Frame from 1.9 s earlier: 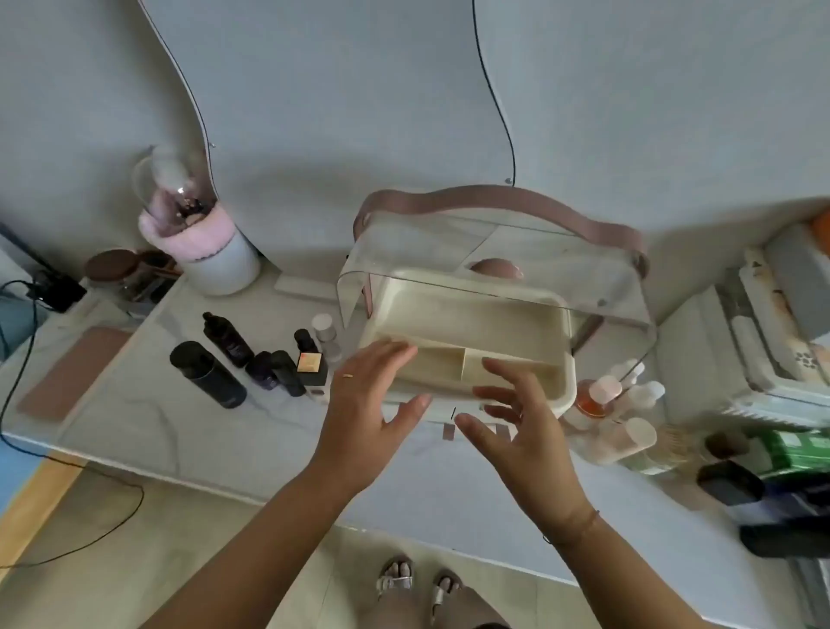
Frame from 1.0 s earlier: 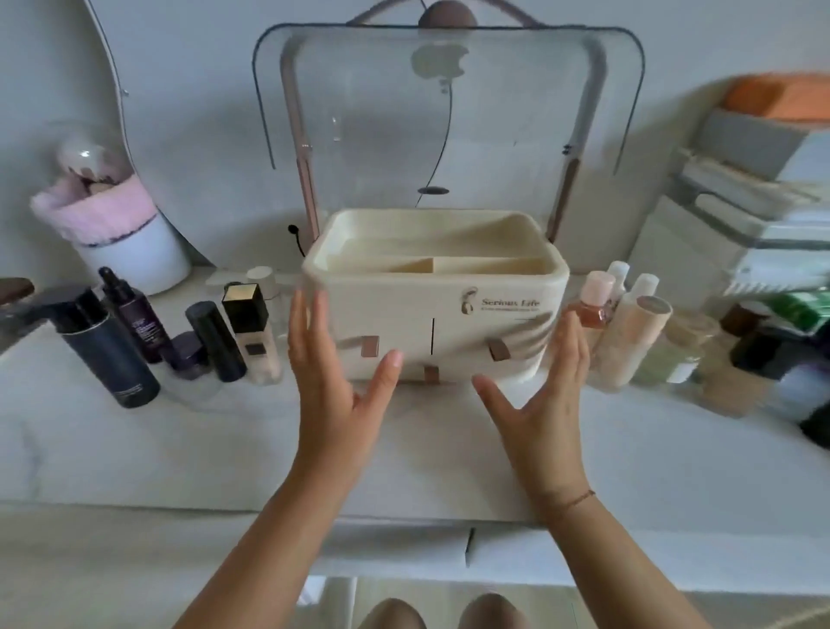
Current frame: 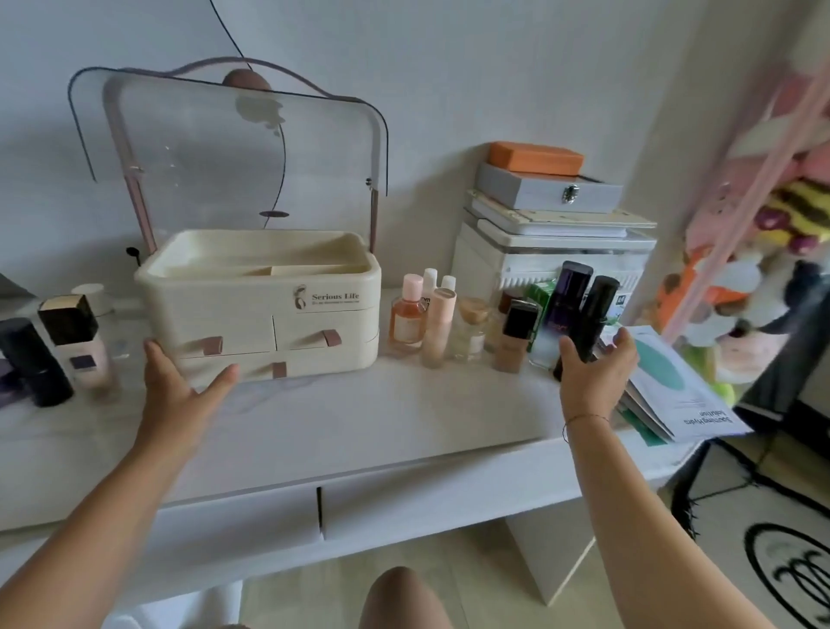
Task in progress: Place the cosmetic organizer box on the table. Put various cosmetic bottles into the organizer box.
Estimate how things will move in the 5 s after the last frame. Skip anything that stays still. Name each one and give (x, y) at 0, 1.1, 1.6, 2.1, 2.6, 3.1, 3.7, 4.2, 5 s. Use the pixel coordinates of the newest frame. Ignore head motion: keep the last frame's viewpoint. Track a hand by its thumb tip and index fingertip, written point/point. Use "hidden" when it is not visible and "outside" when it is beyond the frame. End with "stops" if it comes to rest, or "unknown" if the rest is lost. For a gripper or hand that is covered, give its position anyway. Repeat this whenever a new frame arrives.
tall slim black spray bottle: (586, 327) (248, 192) (243, 204) (232, 194) (232, 194) (232, 194) (232, 194) (232, 194) (240, 186)
purple gradient bottle: (560, 311) (560, 311) (560, 311) (560, 311) (562, 308) (591, 311) (207, 163) (191, 195) (190, 196)
left hand: (233, 364)/(148, 337) (236, 363)/(151, 335) (227, 359)/(146, 329) (222, 365)/(161, 330) (223, 370)/(156, 333) (225, 372)/(158, 335) (222, 375)/(153, 335) stops
right hand: (562, 337)/(617, 329) (228, 232)/(239, 204) (228, 241)/(247, 224) (399, 257)/(417, 235) (541, 320)/(565, 318) (553, 330)/(586, 322) (175, 209)/(210, 175) (169, 226)/(198, 214) (207, 245)/(224, 240)

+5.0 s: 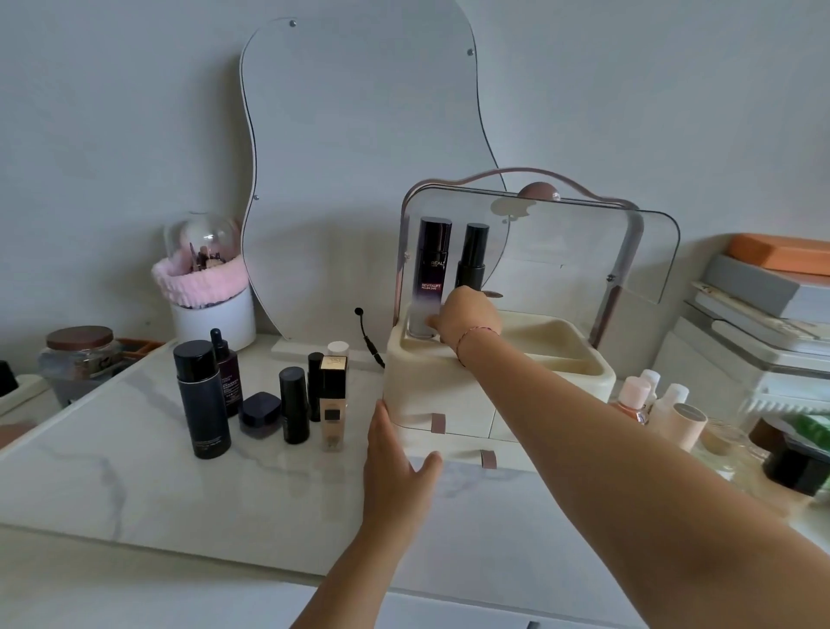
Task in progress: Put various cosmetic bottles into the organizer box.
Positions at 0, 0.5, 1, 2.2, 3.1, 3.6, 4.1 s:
tall slim black spray bottle: (471, 270) (458, 282) stops
wide navy bottle with black cap: (202, 399) (202, 399) (202, 399) (264, 401) (483, 294) stops
left hand: (432, 447)/(381, 393) (435, 449)/(382, 393) (435, 449)/(382, 395) (283, 447)/(263, 413) (453, 377)/(451, 346) (454, 379)/(451, 346) (348, 380)/(324, 354)
right hand: (432, 320)/(445, 315) (457, 310)/(468, 310) (452, 309)/(469, 321) (427, 496)/(426, 473) (471, 301)/(481, 292) (469, 315)/(499, 291) (468, 473)/(466, 458)

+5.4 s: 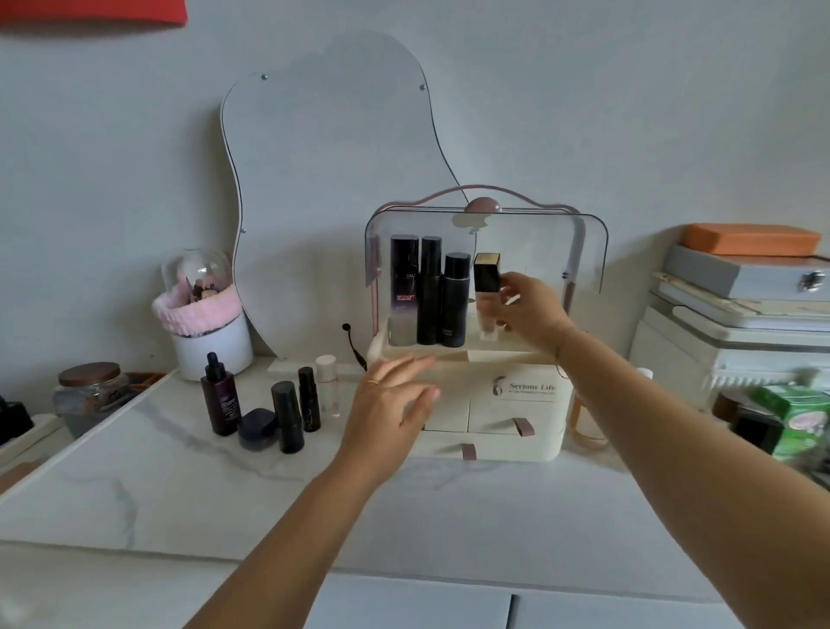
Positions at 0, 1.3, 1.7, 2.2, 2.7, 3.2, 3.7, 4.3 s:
beige cylindrical bottle: (631, 413) (631, 413) (640, 420) (601, 332) (503, 300) (497, 304) (498, 291) (498, 291)
square foundation bottle with black cap: (753, 434) (753, 434) (753, 434) (753, 434) (753, 434) (753, 434) (748, 445) (713, 379)
left hand: (438, 386)/(442, 391) (427, 383)/(443, 353) (445, 376)/(446, 357) (452, 371)/(448, 358) (448, 369)/(448, 355) stops
right hand: (479, 298)/(485, 287) (637, 416)/(658, 402) (629, 419)/(646, 415) (565, 357)/(595, 323) (499, 301)/(500, 298) (502, 306)/(518, 287) (736, 438)/(800, 436) (665, 390)/(704, 376)

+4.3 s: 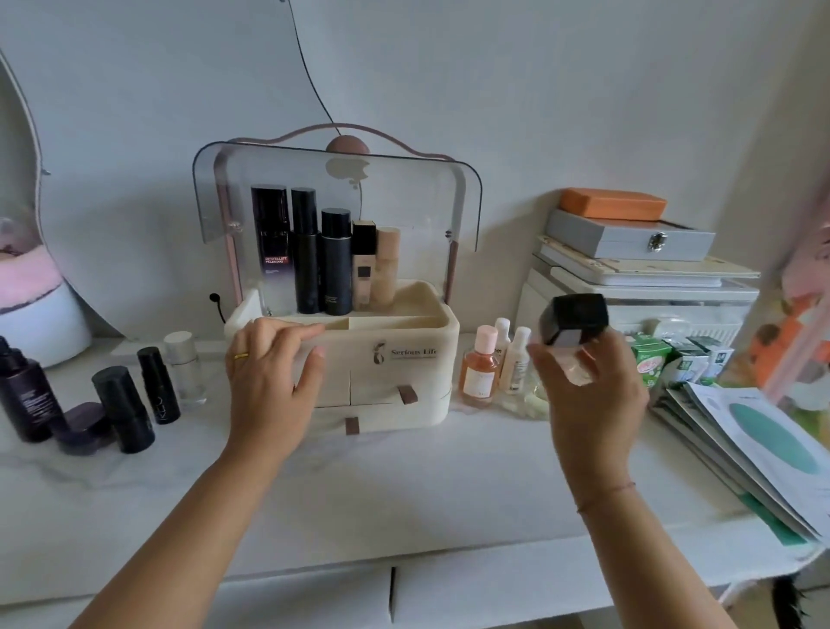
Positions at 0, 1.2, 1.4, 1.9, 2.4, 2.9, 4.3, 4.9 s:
square foundation bottle with black cap: (573, 332) (395, 274) (394, 273) (403, 273) (408, 268) stops
amber bottle with pink cap: (479, 367) (479, 367) (479, 367) (479, 367) (479, 367) (479, 367) (479, 367) (487, 351)
left hand: (316, 345)/(319, 328) (413, 302)/(389, 280) (415, 301)/(382, 285) (418, 316)/(390, 280) (389, 306)/(393, 281) (393, 300)/(385, 275) (304, 389)/(278, 327) (305, 408)/(228, 351)
right hand: (534, 346)/(568, 330) (420, 303)/(409, 294) (411, 302)/(401, 290) (403, 313)/(390, 295) (380, 326)/(383, 297) (374, 320)/(382, 297) (441, 360)/(463, 323) (471, 358)/(504, 343)

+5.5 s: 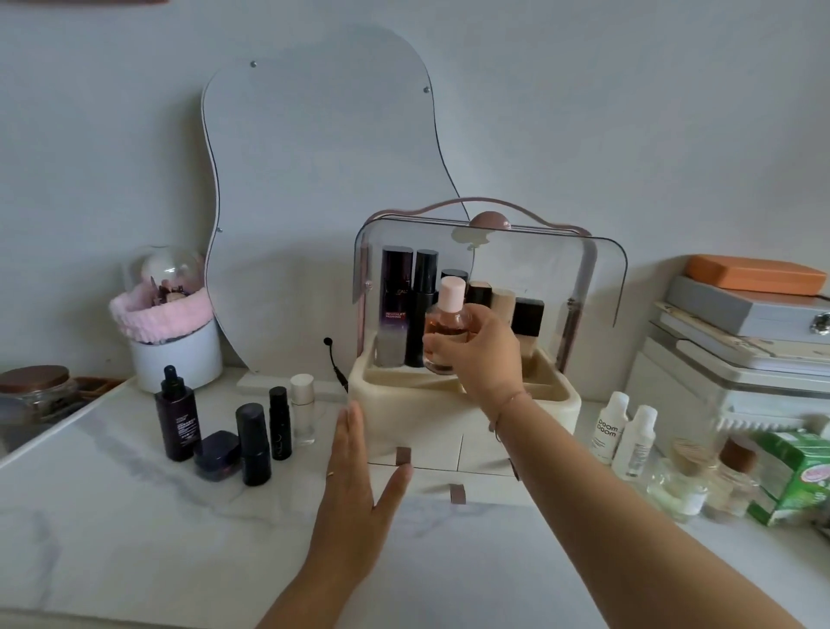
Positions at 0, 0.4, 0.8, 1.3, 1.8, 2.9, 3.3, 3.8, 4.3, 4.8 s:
amber bottle with pink cap: (446, 326) (442, 340) (428, 342) stops
dark purple dropper bottle: (176, 416) (176, 416) (176, 416) (176, 414) (157, 420) (389, 326) (387, 329) stops
short black cylindrical bottle: (253, 444) (253, 444) (253, 444) (253, 444) (253, 444) (253, 444) (253, 444) (251, 444) (286, 433) (425, 332)
left hand: (412, 461)/(349, 402) (409, 463)/(349, 402) (328, 441)/(306, 414) (191, 420)/(182, 401) (171, 435)/(165, 404) (369, 405)/(362, 366) (369, 407)/(362, 365) (248, 442)/(231, 419) (290, 417)/(283, 398) (396, 382)/(388, 347)
right hand: (425, 335)/(447, 308) (425, 346)/(445, 337) (449, 357)/(464, 327) (388, 542)/(375, 540) (352, 544)/(343, 519) (374, 347)/(395, 326) (389, 347)/(403, 328) (403, 479)/(389, 445) (381, 543)/(379, 512) (412, 334)/(431, 305)

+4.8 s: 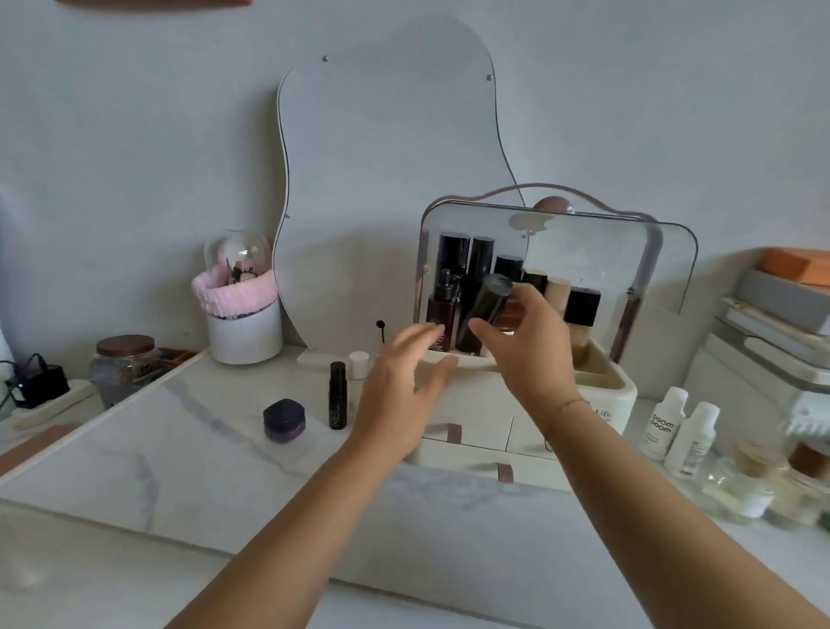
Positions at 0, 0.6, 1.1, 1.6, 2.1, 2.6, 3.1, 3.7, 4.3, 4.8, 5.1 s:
amber bottle with pink cap: (512, 311) (512, 311) (499, 317) (500, 320) (501, 304) (498, 323) stops
short black cylindrical bottle: (482, 314) (464, 318) stops
round glass bottle with light wooden cap: (743, 481) (743, 481) (743, 481) (743, 481) (743, 481) (743, 481) (743, 481) (742, 473) (564, 323) (567, 337) (567, 337)
left hand: (454, 359)/(446, 326) (443, 376)/(450, 346) (440, 378)/(450, 347) (440, 379)/(450, 347) (442, 378)/(451, 345) (446, 380)/(450, 346) (515, 411)/(503, 364) (512, 407)/(505, 365) stops
right hand: (471, 314)/(490, 288) (461, 321)/(476, 275) (502, 312)/(528, 295) (491, 318)/(523, 306) (474, 307)/(481, 322) (533, 380)/(536, 367) (729, 478)/(774, 473) (701, 473)/(729, 458) (543, 333)/(565, 322) (590, 350)/(606, 333) (772, 479)/outside

